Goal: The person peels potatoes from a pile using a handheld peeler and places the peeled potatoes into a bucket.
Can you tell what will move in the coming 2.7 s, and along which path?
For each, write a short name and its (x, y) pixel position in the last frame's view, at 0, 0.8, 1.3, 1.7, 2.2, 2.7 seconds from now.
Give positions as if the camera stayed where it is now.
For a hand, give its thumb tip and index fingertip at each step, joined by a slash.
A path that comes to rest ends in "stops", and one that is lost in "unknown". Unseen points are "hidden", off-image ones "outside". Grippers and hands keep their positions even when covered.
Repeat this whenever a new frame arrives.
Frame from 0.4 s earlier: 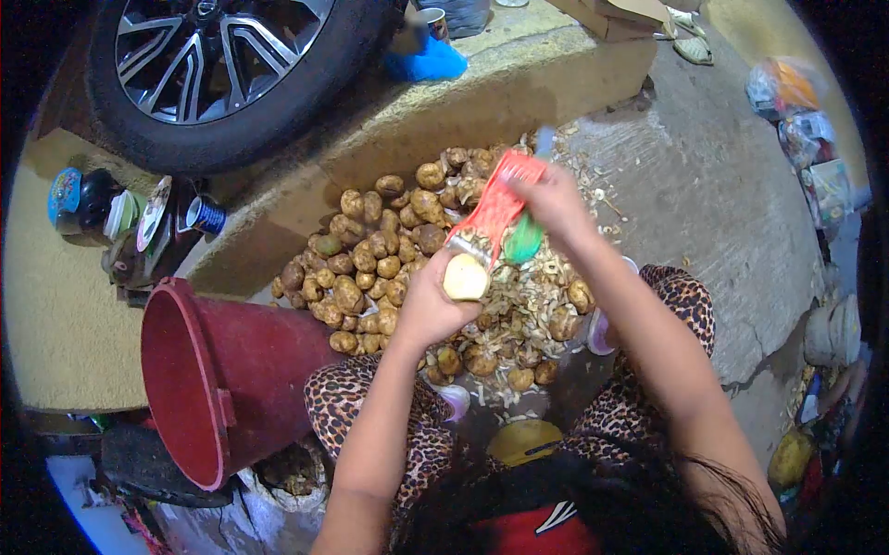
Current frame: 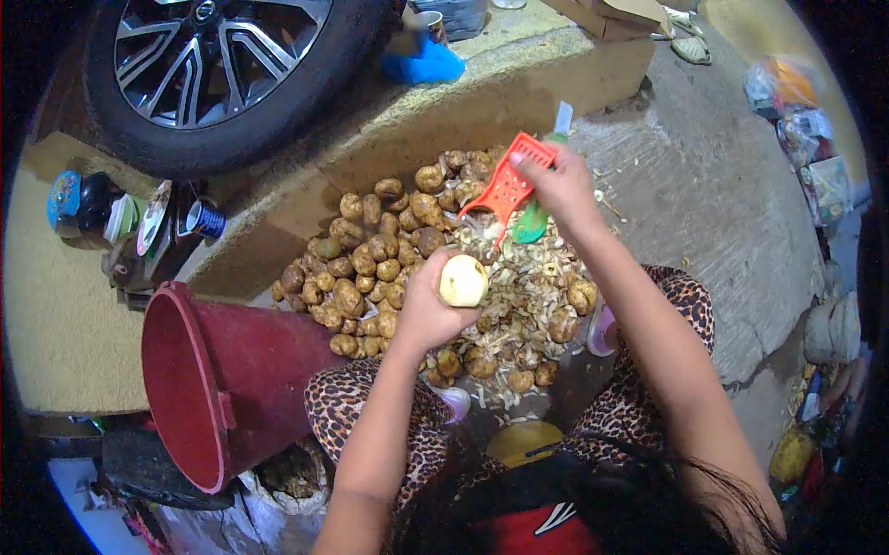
peeled potato: (463, 282) (455, 286) (453, 270) (452, 273) (452, 268) (437, 271)
orange plastic peeler: (507, 186) (491, 224) (480, 220) (503, 181) stops
green-handled knife: (539, 201) (529, 237) (524, 231) (542, 203) stops
left hand: (480, 302)/(466, 258) (477, 321)/(473, 266) (464, 303)/(475, 270) (458, 308)/(481, 277) (452, 297)/(481, 274) (425, 291)/(468, 282)
right hand: (512, 159)/(511, 160) (492, 180)/(488, 188) (491, 177)/(485, 183) (516, 145)/(510, 152) (506, 161)/(508, 160) (506, 150)/(502, 154)

